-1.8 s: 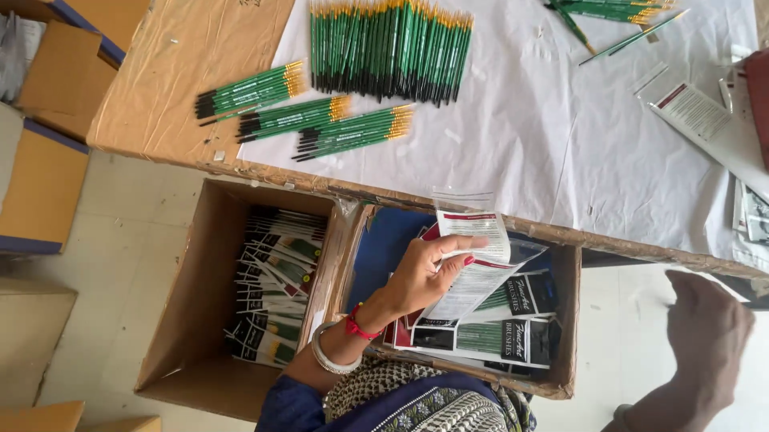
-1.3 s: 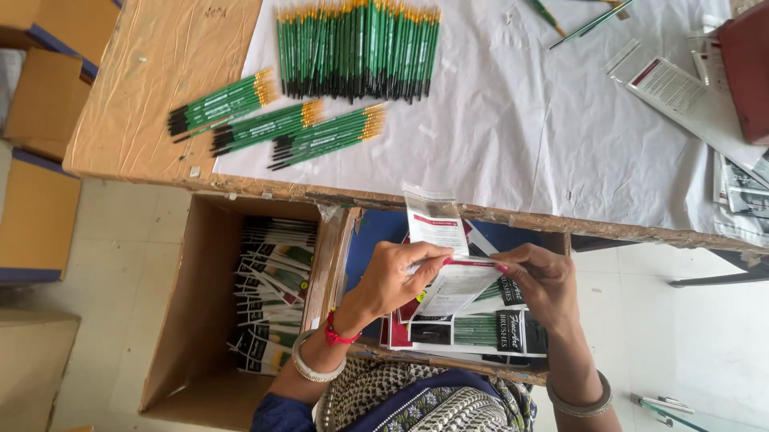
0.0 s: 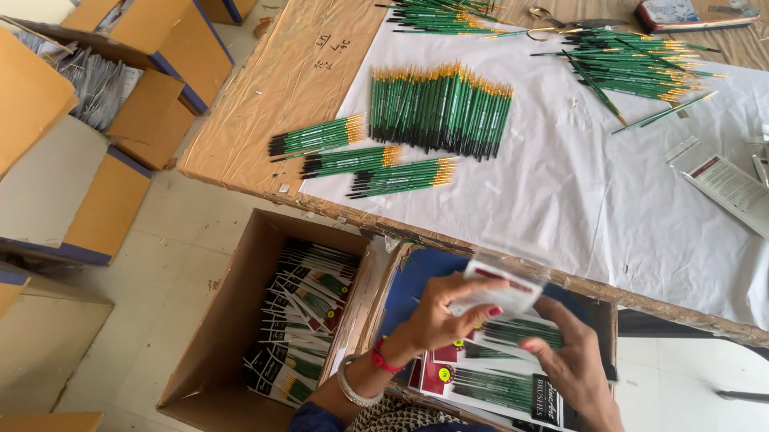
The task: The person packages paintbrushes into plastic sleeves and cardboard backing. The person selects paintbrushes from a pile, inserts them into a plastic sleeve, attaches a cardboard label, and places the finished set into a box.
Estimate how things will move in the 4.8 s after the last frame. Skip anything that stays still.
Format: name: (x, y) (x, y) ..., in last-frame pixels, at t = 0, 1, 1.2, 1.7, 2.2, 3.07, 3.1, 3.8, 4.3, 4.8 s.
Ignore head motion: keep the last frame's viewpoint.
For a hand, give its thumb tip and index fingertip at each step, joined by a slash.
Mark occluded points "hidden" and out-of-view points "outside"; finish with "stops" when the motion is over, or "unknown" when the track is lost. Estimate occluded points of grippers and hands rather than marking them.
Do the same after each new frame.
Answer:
printed plastic brush sleeve: (495, 292) (425, 288) (413, 280) (423, 280) (466, 270) (534, 319) (535, 317) (498, 334) (503, 321) (515, 316)
bunch of green paintbrushes: (402, 178) (385, 170) (386, 177) (534, 189) (593, 314) hidden hidden hidden hidden hidden
left hand: (496, 313)/(503, 289) (435, 320)/(438, 312) (432, 317)/(427, 312) (430, 313)/(432, 308) (469, 299)/(490, 283) (515, 327)/(506, 318) (519, 329)/(511, 318) (501, 298)/(511, 295) (502, 312)/(513, 282) (500, 323)/(524, 286)
right hand: (511, 345)/(517, 299) (404, 187)/(407, 148) (402, 192)/(404, 166) (505, 203)/(515, 206) (568, 315)/(537, 303) (503, 349)/(512, 321) (500, 354)/(506, 329) (553, 331)/(545, 330) (517, 305)/(514, 273) (533, 302)/(535, 284)

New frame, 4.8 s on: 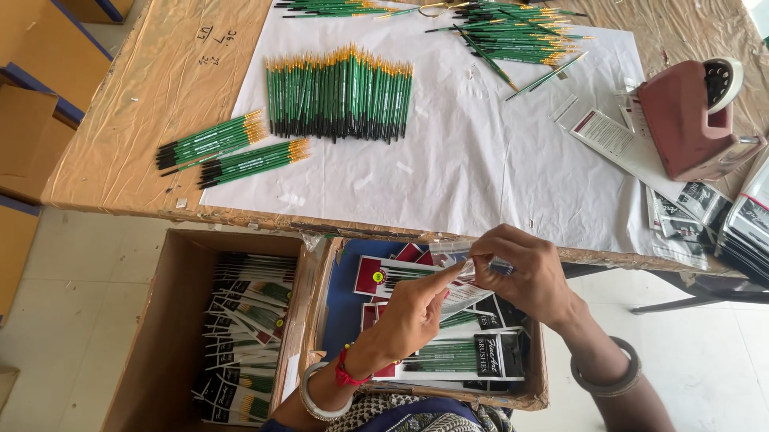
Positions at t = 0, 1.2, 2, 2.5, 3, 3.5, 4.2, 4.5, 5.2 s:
printed plastic brush sleeve: (457, 288) (457, 299) (487, 301) stops
printed plastic brush sleeve: hidden (453, 267) (443, 280) (441, 281) (378, 302) (321, 271) (344, 247) (375, 262) (453, 309)
bunch of green paintbrushes: (254, 162) (254, 162) (254, 162) (254, 162) (254, 162) (259, 166) (487, 187) (431, 238) hidden
left hand: (446, 297)/(461, 258) (426, 298)/(443, 296) (434, 286)/(427, 277) (442, 309)/(443, 281) (390, 326)/(389, 317) (366, 319)/(372, 301) (387, 273)/(395, 253) (404, 276)/(413, 259) (444, 310)/(433, 299)
right hand: (471, 271)/(470, 253) (500, 293)/(498, 296) (458, 303)/(468, 274) (464, 291)/(454, 275) (336, 205)/(323, 188) (280, 172)/(275, 159) (509, 181)/(480, 212) (406, 240)/(411, 250) (438, 321)/(438, 283)

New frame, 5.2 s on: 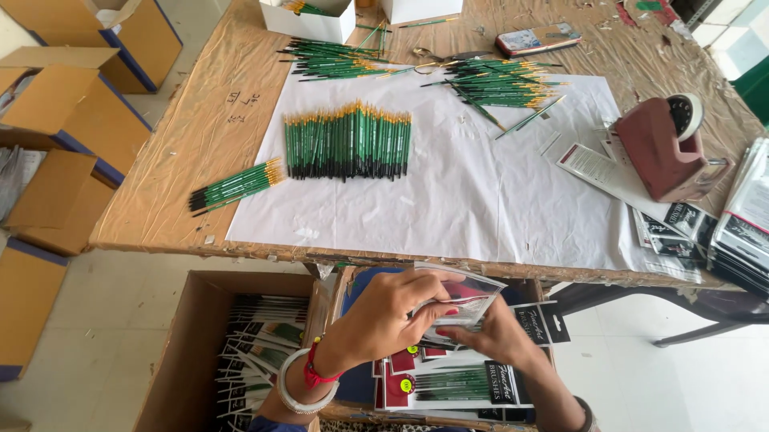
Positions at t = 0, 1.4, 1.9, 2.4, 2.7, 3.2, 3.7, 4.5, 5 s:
printed plastic brush sleeve: (457, 300) (450, 319) (450, 310) (450, 308) (446, 314) (458, 347) (443, 338) stops
single green paintbrush: (228, 203) (228, 203) (228, 203) (228, 203) (228, 203) (246, 193) (268, 187) (440, 199) (440, 195)
small metal blade: (544, 114) (544, 114) (544, 114) (544, 114) (544, 114) hidden hidden (541, 119) (515, 161)
left hand: (450, 309)/(439, 299) (449, 308)/(460, 290) (437, 300)/(445, 292) (424, 315)/(434, 311) (434, 311)/(431, 304) (240, 208)/(241, 202) (238, 205)/(235, 208) (413, 219)/(412, 216) (417, 212)/(413, 211)
right hand: (446, 332)/(445, 297) (562, 275)/(561, 268) (484, 310)/(485, 307) (489, 314)/(481, 313) (487, 313)/(487, 303) (480, 379)/(464, 345) unknown

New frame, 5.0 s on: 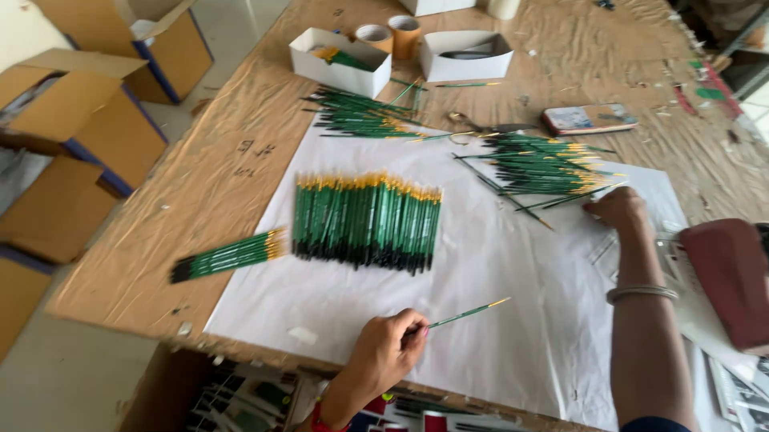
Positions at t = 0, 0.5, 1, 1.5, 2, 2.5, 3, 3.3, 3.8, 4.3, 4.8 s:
single green paintbrush: (459, 317) (444, 370) (434, 418) (430, 429) (430, 426) (431, 425) (432, 423) (436, 427) (268, 301) (280, 253) hidden
small metal blade: (561, 271) (502, 405) outside outside outside outside outside outside (570, 348) (525, 285) (525, 285)
left hand: (425, 331)/(421, 327) (421, 394)/(418, 387) outside outside outside outside outside outside (220, 328)/(220, 322) (243, 264)/(242, 243) (211, 265)/(204, 260)
right hand: (581, 208)/(591, 209) (518, 394)/(516, 380) outside outside outside outside outside (465, 429)/(461, 425) (590, 334)/(596, 330) (576, 274)/(589, 259) outside/(485, 425)

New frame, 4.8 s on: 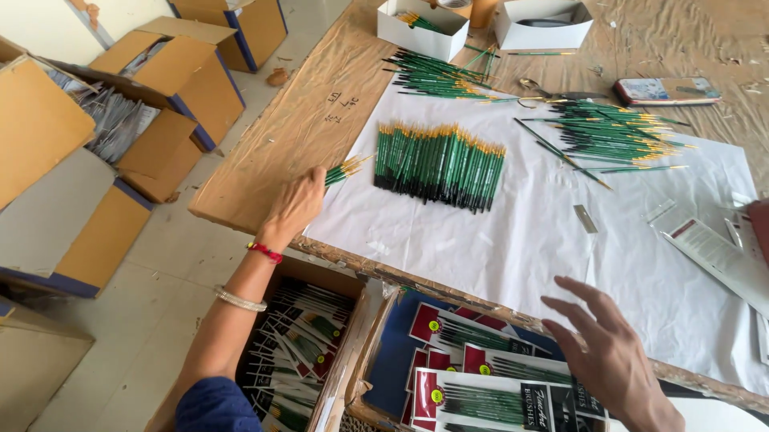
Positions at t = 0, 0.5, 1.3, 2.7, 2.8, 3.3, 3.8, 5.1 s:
printed plastic brush sleeve: hidden outside outside outside outside outside outside (535, 369)
bunch of green paintbrushes: (327, 178) (387, 207) (648, 279) outside outside outside outside (604, 383)
left hand: (319, 183)/(314, 179) (414, 209)/(406, 236) (614, 299)/(598, 281) outside outside outside outside (532, 386)/(548, 354)
right hand: (546, 325)/(542, 298) (524, 394)/(520, 367) (621, 258)/(613, 287) outside outside outside outside (557, 364)/(550, 360)

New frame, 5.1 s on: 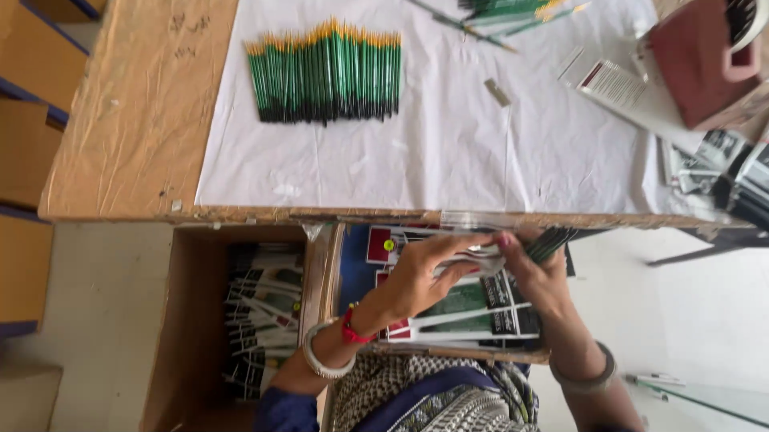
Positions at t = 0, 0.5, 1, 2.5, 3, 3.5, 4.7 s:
printed plastic brush sleeve: (471, 254) (475, 244) (489, 246) (467, 297) (473, 303) (465, 294) (492, 299)
bunch of green paintbrushes: (543, 246) (620, 273) (510, 245) hidden hidden hidden hidden
left hand: (476, 271)/(483, 236) (459, 267)/(483, 250) (485, 265)/(481, 246) (471, 267)/(482, 250) (470, 280)/(483, 260) (455, 270)/(459, 261) (355, 282)/(350, 267)
right hand: (499, 243)/(493, 240) (657, 277)/(588, 278) (530, 203)/(500, 212) (482, 263)/(483, 242) (636, 271)/(635, 262) (499, 275)/(498, 272) (488, 330)/(489, 289)

